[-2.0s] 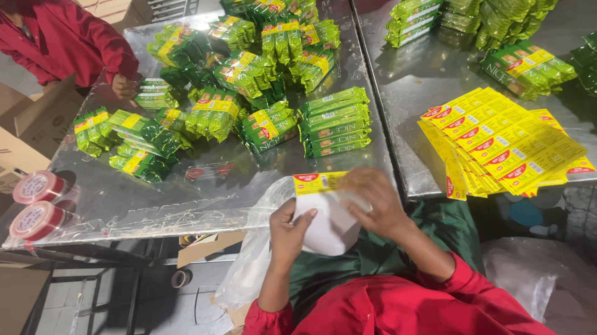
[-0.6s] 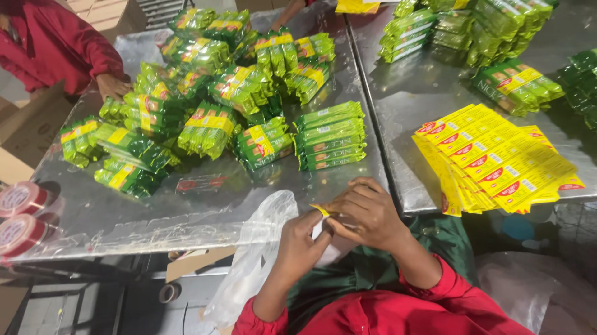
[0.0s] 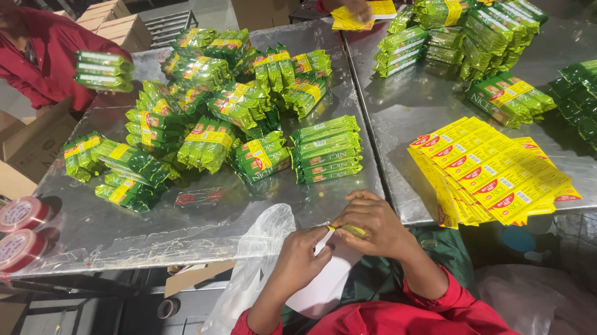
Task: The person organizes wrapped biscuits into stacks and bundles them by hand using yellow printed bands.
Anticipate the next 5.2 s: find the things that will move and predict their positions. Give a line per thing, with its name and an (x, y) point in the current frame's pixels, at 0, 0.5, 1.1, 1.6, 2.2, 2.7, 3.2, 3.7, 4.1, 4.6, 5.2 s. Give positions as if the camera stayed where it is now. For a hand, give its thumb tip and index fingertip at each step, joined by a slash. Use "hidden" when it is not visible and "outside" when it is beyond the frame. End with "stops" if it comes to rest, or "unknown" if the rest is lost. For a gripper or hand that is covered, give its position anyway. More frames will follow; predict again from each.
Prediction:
white label backing sheet: (323, 276) (323, 276) (272, 247) (236, 229) stops
yellow printed band: (347, 229) (340, 228) (402, 170) (321, 196) (333, 217) (386, 220) (384, 228) (370, 233) (372, 232) (346, 209) (328, 195)
stack of green biscuit packets: (328, 167) (328, 167) (328, 167) (328, 167) (328, 167) (327, 176) (348, 190) (341, 197) (342, 197) (342, 186) (329, 188)
left hand: (330, 249)/(328, 233) (331, 252)/(326, 238) (239, 222)/(231, 213) (279, 202)/(280, 196) (317, 200)/(319, 199) (315, 186)/(315, 153) (335, 214)/(328, 188) (347, 231)/(344, 208) (348, 231)/(348, 208) (327, 204)/(328, 172) (329, 213)/(299, 173)
right hand: (340, 235)/(338, 227) (338, 234)/(338, 227) (430, 161)/(420, 161) (355, 219)/(341, 212) (355, 213)/(354, 201) (387, 191)/(389, 189) (378, 203)/(376, 190) (360, 210)/(364, 195) (358, 208)/(364, 192) (353, 211)/(361, 184) (348, 199)/(351, 181)

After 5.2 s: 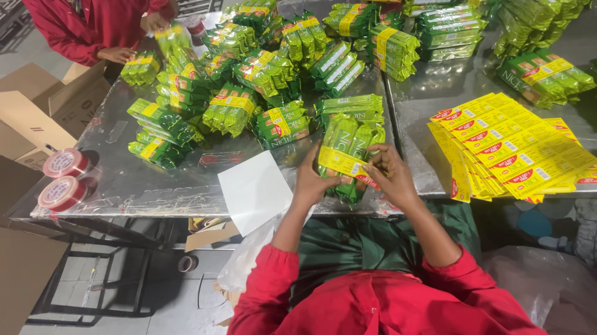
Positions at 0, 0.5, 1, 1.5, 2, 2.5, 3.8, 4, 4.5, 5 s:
white label backing sheet: (255, 192) (255, 192) (255, 192) (255, 192) (255, 192) (259, 186) (272, 254) (267, 238) (270, 255) hidden
yellow printed band: (347, 166) (332, 159) (312, 174) (235, 114) (194, 82) stops
stack of green biscuit packets: (349, 156) (331, 153) (309, 164) (238, 118) (187, 79) stops
left hand: (347, 180)/(320, 140) (332, 175)/(304, 148) (316, 188)/(287, 171) (211, 127)/(221, 121) (292, 155)/(273, 135) (267, 186)/(263, 173) (270, 216)/(283, 207) (258, 213)/(269, 207) (251, 253)/(255, 254) (275, 226)/(268, 227)
right hand: (367, 169)/(371, 151) (365, 159)/(377, 134) (336, 187)/(342, 162) (343, 181)/(345, 179) (344, 185)/(345, 181) (342, 186)/(343, 179) (342, 188)/(341, 181) (342, 189)/(342, 181) (344, 186)/(345, 178) (381, 167)/(382, 158)

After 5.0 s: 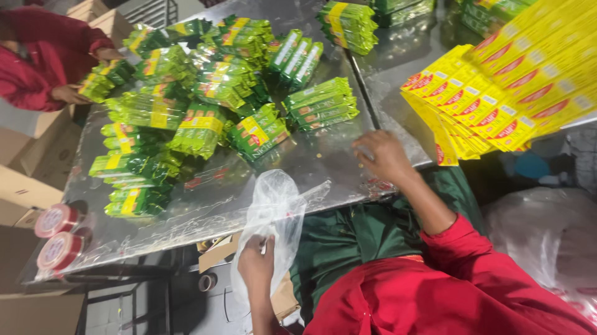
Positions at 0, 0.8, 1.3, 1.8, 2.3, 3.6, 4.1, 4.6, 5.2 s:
sheet of yellow printed bands: (466, 99) (464, 94) (451, 82) (310, 202) (292, 195) (305, 210) (324, 239) (319, 227) (244, 204)
yellow printed band: hidden hidden hidden hidden hidden hidden hidden (343, 179) (400, 100)
left hand: (271, 238)/(264, 240) (321, 230)/(317, 228) (326, 230)/(323, 228) (285, 209)/(290, 196) (279, 221)/(263, 201) (310, 211)/(299, 204) (321, 222)/(317, 204) (314, 213)/(305, 195) (220, 191)/(183, 182)
right hand: (358, 154)/(357, 146) (473, 121)/(475, 120) (469, 99)/(461, 97) (329, 234)/(318, 231) (333, 183)/(332, 154) (310, 203)/(298, 187) (326, 205)/(323, 196) (342, 172)/(341, 167) (418, 92)/(420, 93)

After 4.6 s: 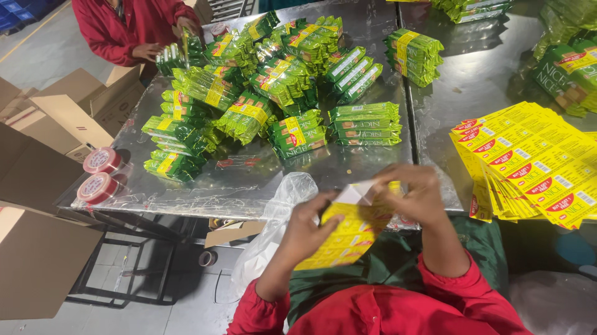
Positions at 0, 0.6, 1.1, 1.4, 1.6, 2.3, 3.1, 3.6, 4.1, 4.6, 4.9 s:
stack of green biscuit packets: (366, 124) (366, 124) (366, 124) (366, 124) (366, 124) (372, 142) (380, 173) (379, 174) (380, 166) (371, 168) (358, 170)
sheet of yellow printed bands: (343, 231) (273, 192) stops
yellow printed band: (378, 194) (458, 136) (375, 156) (387, 170) (431, 158) (450, 158) (410, 216) (405, 213) (384, 192) (371, 177) (357, 176)
left hand: (340, 217)/(337, 198) (255, 173)/(228, 155) (368, 182)/(359, 148) (367, 177)/(364, 145) (370, 150)/(358, 108) (359, 163)/(351, 134) (378, 209)/(378, 186) (378, 208)/(381, 189) (364, 191)/(366, 153) (361, 187)/(351, 163) (353, 191)/(337, 166)
right hand: (379, 187)/(379, 182) (479, 132)/(480, 134) (362, 168)/(367, 159) (385, 153)/(390, 144) (439, 138)/(445, 133) (456, 133)/(460, 131) (405, 192)/(403, 192) (394, 187)/(396, 188) (388, 194)/(395, 182) (387, 182)/(396, 174) (386, 184)/(396, 168)

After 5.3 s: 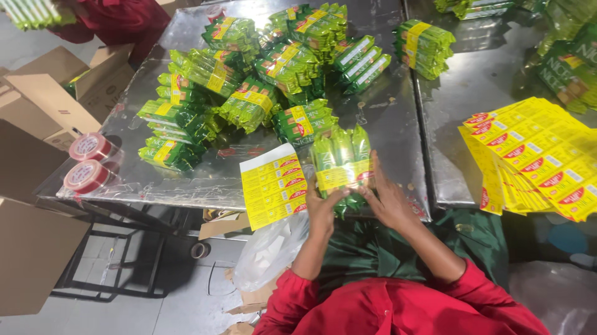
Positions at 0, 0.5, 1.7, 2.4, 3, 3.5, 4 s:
stack of green biscuit packets: (342, 167) (237, 82) (220, 70) stops
yellow printed band: (344, 175) (233, 82) (221, 69) stops
stack of green biscuit packets: (361, 64) (361, 64) (361, 64) (319, 56) (330, 51) (358, 82) (348, 184)
left hand: (346, 191)/(326, 171) (269, 98)/(250, 97) (328, 78)/(319, 55) (304, 89)/(306, 80) (313, 65)/(316, 38) (344, 97)/(332, 78) (325, 186)/(344, 183)
right hand: (361, 186)/(375, 155) (370, 182)/(368, 172) (370, 173)/(373, 167) (372, 176)/(373, 169) (375, 175)/(376, 170) (377, 170)/(382, 153) (375, 200)/(373, 168)

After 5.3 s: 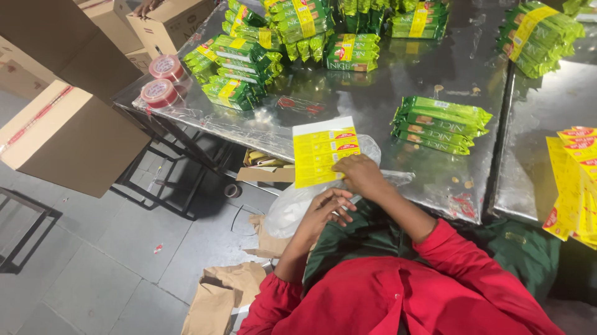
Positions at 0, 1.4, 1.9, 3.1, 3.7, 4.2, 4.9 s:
sheet of yellow printed bands: (326, 152) (353, 171) (359, 172) (345, 162) stops
stack of green biscuit packets: (440, 125) (440, 125) (440, 125) (440, 125) (440, 125) (425, 131) (444, 135)
yellow printed band: hidden (358, 182) (360, 197) (479, 141) (386, 163) (442, 181) (496, 188)
left hand: (342, 200)/(349, 198) (341, 188)/(343, 188) (359, 209)/(351, 208) (312, 175)/(296, 151) (375, 153)/(371, 143) (413, 153)/(408, 126) (419, 144)/(417, 113)
right hand: (345, 181)/(335, 169) (366, 186)/(364, 174) (361, 204)/(364, 193) (497, 147)/(487, 148) (399, 204)/(398, 192) (469, 157)/(477, 156) (508, 162)/(518, 147)

